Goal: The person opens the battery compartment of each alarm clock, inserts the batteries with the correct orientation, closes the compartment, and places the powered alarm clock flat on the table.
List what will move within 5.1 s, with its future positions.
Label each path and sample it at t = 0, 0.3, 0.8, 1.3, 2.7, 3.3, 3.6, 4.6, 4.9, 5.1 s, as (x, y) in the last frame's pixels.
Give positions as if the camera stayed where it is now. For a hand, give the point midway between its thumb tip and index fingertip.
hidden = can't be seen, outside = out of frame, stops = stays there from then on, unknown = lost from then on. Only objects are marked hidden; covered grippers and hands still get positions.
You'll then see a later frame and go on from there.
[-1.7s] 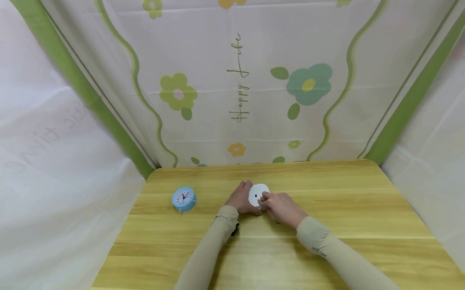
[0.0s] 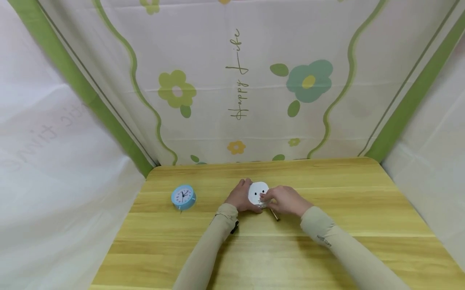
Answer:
right hand: (265, 206) (265, 199) (264, 202) (263, 202) (261, 205) (260, 204) (259, 196) (258, 194) stops

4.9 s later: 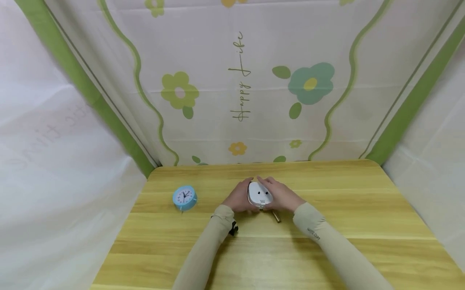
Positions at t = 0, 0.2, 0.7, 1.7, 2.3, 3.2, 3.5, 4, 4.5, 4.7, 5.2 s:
white square alarm clock: (259, 194) (260, 194) (262, 192) (267, 192) (272, 191) (279, 192) (280, 192) (282, 193) (288, 190) (294, 188) (300, 185)
left hand: (257, 194) (257, 193) (260, 189) (265, 192) (271, 191) (278, 192) (278, 193) (277, 193) (282, 195) (287, 195) (292, 194)
right hand: (261, 194) (261, 194) (262, 192) (264, 189) (273, 187) (284, 192) (285, 193) (288, 194) (295, 189) (300, 187) (306, 183)

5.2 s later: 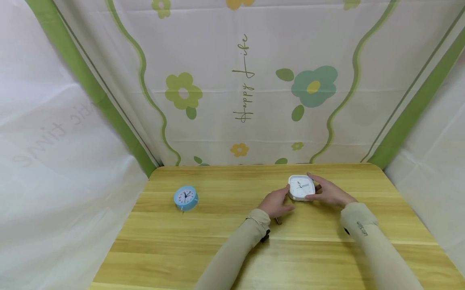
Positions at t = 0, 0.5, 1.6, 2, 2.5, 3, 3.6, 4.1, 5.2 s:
blue round alarm clock: (186, 198) (186, 198) (186, 198) (186, 198) (186, 198) (186, 198) (182, 200) (197, 198) (250, 192)
left hand: (294, 196) (290, 193) (289, 190) (268, 182) (201, 183) (178, 200) (177, 201) (192, 200) (246, 192)
right hand: (308, 186) (305, 182) (308, 179) (297, 170) (253, 167) (207, 181) (188, 202) (202, 199) (257, 193)

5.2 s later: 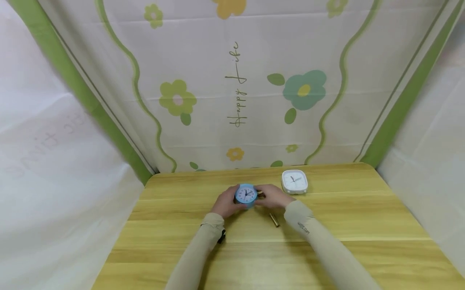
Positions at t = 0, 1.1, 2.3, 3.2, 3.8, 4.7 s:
blue round alarm clock: (246, 195) (263, 194) (265, 192) (260, 192) (259, 193) (261, 196)
left hand: (243, 196) (260, 196) (264, 198) (261, 194) (259, 194) (256, 195)
right hand: (253, 196) (270, 195) (259, 194) (267, 194) (263, 196) (262, 199)

